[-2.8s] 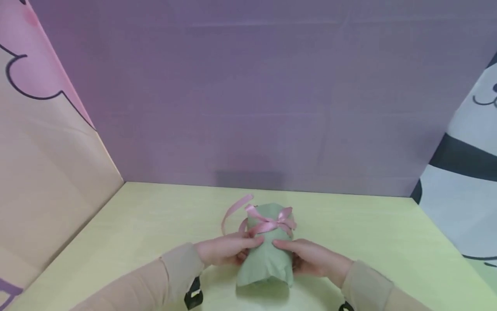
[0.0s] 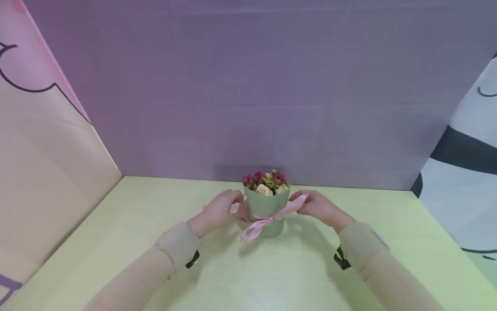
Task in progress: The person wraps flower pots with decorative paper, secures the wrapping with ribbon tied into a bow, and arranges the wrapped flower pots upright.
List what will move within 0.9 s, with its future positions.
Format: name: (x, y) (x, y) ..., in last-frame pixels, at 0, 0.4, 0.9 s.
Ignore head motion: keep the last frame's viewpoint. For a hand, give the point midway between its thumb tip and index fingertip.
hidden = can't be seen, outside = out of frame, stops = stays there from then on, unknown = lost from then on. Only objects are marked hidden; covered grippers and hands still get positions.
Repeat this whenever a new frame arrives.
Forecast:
left hand: (245, 210) (248, 214) (242, 236)
right hand: (293, 204) (299, 205) (290, 223)

